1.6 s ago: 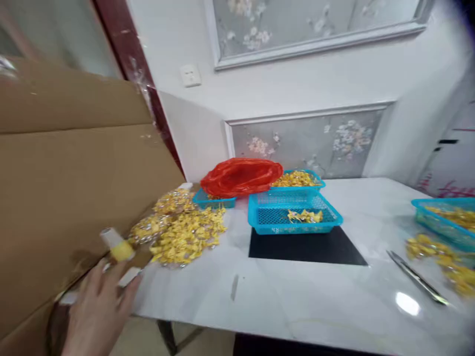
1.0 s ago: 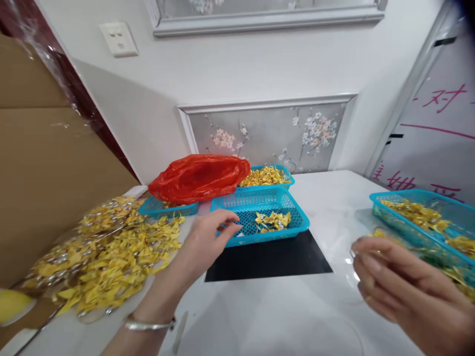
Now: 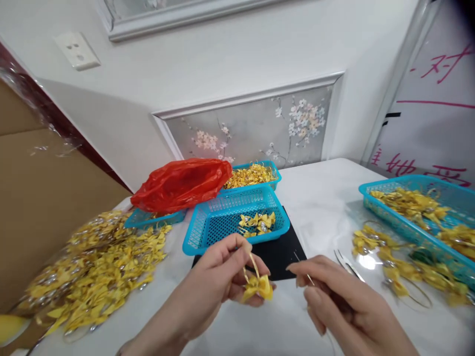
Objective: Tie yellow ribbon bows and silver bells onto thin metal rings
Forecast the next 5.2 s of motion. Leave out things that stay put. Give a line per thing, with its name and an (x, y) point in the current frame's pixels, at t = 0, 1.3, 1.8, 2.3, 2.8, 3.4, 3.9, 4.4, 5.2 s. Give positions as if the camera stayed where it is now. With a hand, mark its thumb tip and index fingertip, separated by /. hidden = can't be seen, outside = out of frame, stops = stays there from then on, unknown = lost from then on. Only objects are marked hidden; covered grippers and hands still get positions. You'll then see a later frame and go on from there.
yellow bow with silver bell and gold loop: (258, 286) outside outside outside outside outside outside outside outside
left hand: (256, 244)/(253, 265) outside outside outside outside outside outside outside outside
right hand: (304, 290)/(284, 279) outside outside outside outside outside unknown

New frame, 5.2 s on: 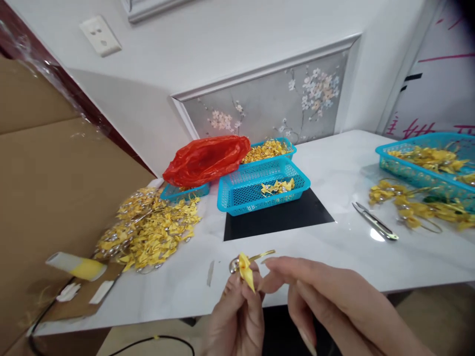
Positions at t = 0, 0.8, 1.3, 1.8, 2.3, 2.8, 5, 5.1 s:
yellow bow with silver bell and gold loop: (244, 268) (229, 270) (236, 266) (244, 274) (273, 285) (281, 290) (264, 323) (265, 320)
right hand: (302, 297)/(268, 265) (250, 284)/(248, 308) (260, 269)/(251, 282) (277, 269)/(261, 283) (289, 283)/(277, 291) (298, 286)/(286, 295) unknown

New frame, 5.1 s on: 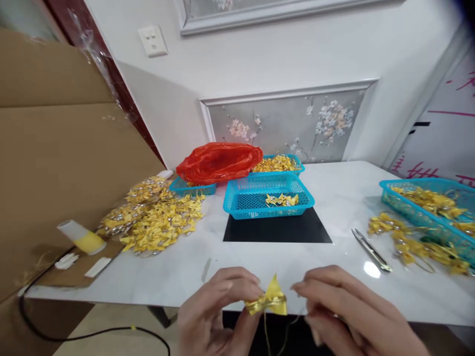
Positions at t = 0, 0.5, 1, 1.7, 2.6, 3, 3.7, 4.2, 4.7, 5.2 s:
yellow bow with silver bell and gold loop: (269, 301) (277, 309) (276, 314) (256, 279) (260, 282) (261, 281) (262, 281) (268, 287) (269, 295) (280, 309)
needle with yellowish thread: hidden (280, 334) hidden hidden (275, 302) (275, 307) (271, 307) (270, 313) (269, 315) (268, 342)
left hand: (257, 299)/(233, 289) (266, 312)/(274, 327) (256, 317)/(265, 319) (257, 287)/(251, 282) (264, 288)/(254, 284) (262, 288)/(251, 279) (261, 291)/(256, 285) (264, 296)/(266, 293) (270, 304)/(263, 300) (280, 319)/(266, 292)

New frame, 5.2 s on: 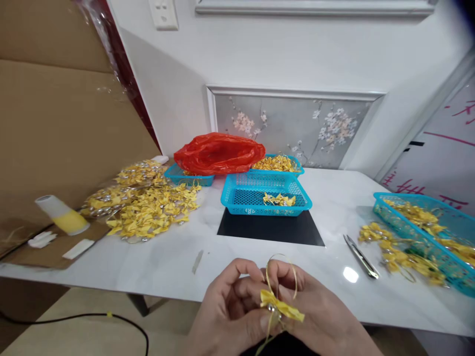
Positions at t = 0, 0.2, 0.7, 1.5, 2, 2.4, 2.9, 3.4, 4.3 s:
yellow bow with silver bell and gold loop: (280, 307) (283, 312) (266, 296) (264, 300) (264, 298) (266, 297) (265, 285) (270, 281) (269, 280)
needle with yellowish thread: (265, 339) (272, 337) (253, 319) (306, 253) (339, 254) (354, 253) hidden hidden hidden
left hand: (282, 317)/(265, 288) (284, 320)/(267, 286) (261, 294)/(247, 264) (267, 303)/(251, 273) (265, 304)/(252, 280) (267, 302)/(254, 290) (277, 292)/(259, 276) (278, 289)/(264, 271) (279, 294)/(262, 256)
right hand: (278, 295)/(275, 295) (284, 299)/(277, 298) (263, 286)/(264, 286) (352, 213)/(364, 222) (390, 217)/(391, 223) (399, 227)/(405, 225) (275, 275)/(276, 293) (279, 264)/(289, 298) (277, 261)/(284, 295)

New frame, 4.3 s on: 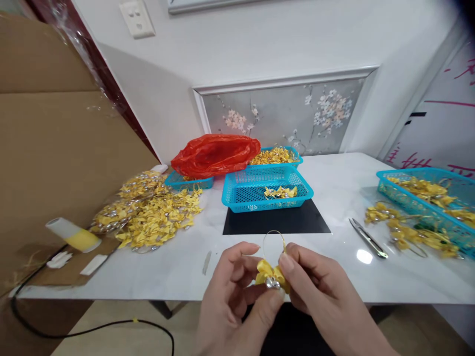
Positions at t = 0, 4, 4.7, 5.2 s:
yellow bow with silver bell and gold loop: (272, 275) (256, 254) (258, 267) (263, 268)
left hand: (282, 287)/(263, 252) (254, 262)/(259, 273) (250, 266)/(257, 277) (256, 269)/(261, 278)

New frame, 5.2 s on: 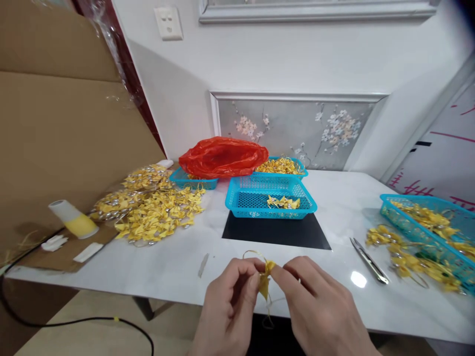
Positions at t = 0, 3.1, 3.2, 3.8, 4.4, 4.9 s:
yellow bow with silver bell and gold loop: (266, 276) (254, 256) (259, 265) (266, 269) (274, 266) (266, 265)
left hand: (259, 276)/(263, 287) (249, 248)/(243, 266) (255, 252)/(250, 272) (258, 253)/(260, 268) (264, 259)/(264, 276) (271, 262)/(254, 269)
right hand: (290, 277)/(269, 273) (414, 248)/(429, 251) (375, 255)/(379, 250) (279, 270)/(286, 302) (272, 266)/(294, 289) (273, 273)/(275, 293)

